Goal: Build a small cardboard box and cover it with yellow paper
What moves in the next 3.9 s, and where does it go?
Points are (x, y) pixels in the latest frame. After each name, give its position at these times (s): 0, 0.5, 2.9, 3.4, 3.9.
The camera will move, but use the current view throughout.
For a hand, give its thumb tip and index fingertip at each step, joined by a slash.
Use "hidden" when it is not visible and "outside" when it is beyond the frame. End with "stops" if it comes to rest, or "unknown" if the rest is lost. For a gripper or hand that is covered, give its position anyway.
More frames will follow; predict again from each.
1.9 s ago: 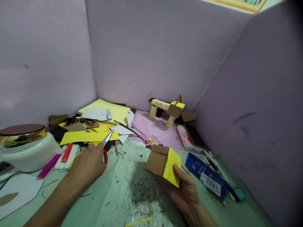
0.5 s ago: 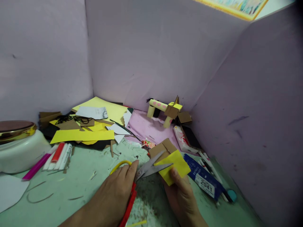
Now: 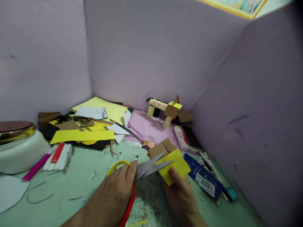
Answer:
right hand: (173, 165)/(172, 146) (172, 165)/(172, 146) (169, 169)/(171, 148) (172, 172)/(170, 149) (170, 170)/(168, 150)

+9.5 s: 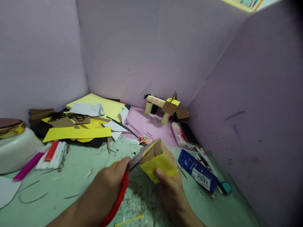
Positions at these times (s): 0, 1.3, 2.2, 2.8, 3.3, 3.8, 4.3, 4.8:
cardboard box with yellow paper: (158, 161) (139, 173) (134, 171) (138, 171) stops
red and yellow scissors: (126, 172) (88, 156) stops
left hand: (122, 171)/(131, 165) (137, 189)/(137, 154) (126, 185)/(134, 153) (124, 166)/(116, 129) (121, 150)/(119, 143) (162, 159)/(164, 158) (170, 154)/(166, 165) (153, 171)/(161, 175)
right hand: (159, 169)/(165, 146) (146, 160)/(140, 156) (127, 175)/(141, 150) (181, 168)/(184, 179) (178, 141)/(171, 165) (171, 147)/(155, 179) (157, 152)/(147, 190) (167, 149)/(139, 175)

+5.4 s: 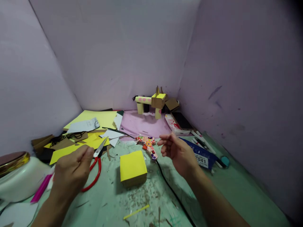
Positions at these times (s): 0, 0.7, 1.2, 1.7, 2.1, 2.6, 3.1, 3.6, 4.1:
cardboard box with yellow paper: (134, 168) (137, 164) (140, 179) (137, 172) (132, 167) (136, 168) (134, 167) (133, 164) (124, 161)
left hand: (94, 150)/(90, 163) (129, 179)/(129, 177) (124, 186)/(131, 162) (127, 177)/(130, 168) (126, 174)/(122, 167) (129, 187)/(129, 154) (129, 186)/(128, 151) (121, 181)/(124, 149) (116, 155)/(119, 147)
right hand: (167, 133)/(157, 139) (138, 188)/(142, 146) (147, 196)/(134, 157) (143, 176)/(133, 156) (140, 166)/(136, 152) (134, 181)/(135, 153) (134, 185)/(139, 151) (141, 173)/(139, 159) (140, 182)/(137, 162)

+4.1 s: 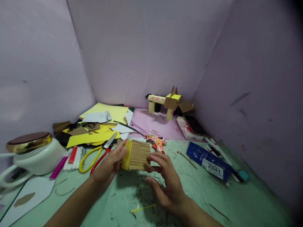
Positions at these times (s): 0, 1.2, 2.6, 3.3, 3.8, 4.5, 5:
cardboard box with yellow paper: (136, 156) (140, 162) (146, 168) (154, 152) (159, 150) (163, 152) (162, 153)
red and yellow scissors: (100, 153) (100, 153) (100, 153) (103, 151) (104, 149) (126, 161) (126, 162)
left hand: (129, 148)/(130, 141) (138, 152)/(134, 148) (135, 167)/(135, 145) (103, 159)/(105, 144) (106, 147)/(104, 142) (119, 164)/(130, 146) (123, 164)/(131, 148)
right hand: (150, 179)/(150, 159) (160, 166)/(159, 178) (156, 168)/(150, 146) (161, 158)/(161, 143) (166, 155)/(165, 140) (164, 162)/(173, 140) (164, 163)/(174, 140)

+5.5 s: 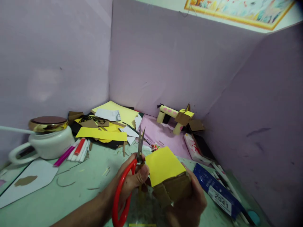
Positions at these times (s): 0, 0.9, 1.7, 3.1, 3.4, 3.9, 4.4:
cardboard box with yellow paper: (168, 175) (164, 186) (175, 170) stops
red and yellow scissors: (134, 170) (148, 169) (147, 174) stops
left hand: (151, 164)/(148, 162) (156, 177)/(153, 158) (136, 178)/(150, 160) (134, 177)/(146, 166) (134, 175)/(146, 166) (133, 174)/(147, 164) (133, 174)/(146, 163)
right hand: (155, 200)/(182, 176) (166, 183)/(165, 159) (178, 176)/(182, 158) stops

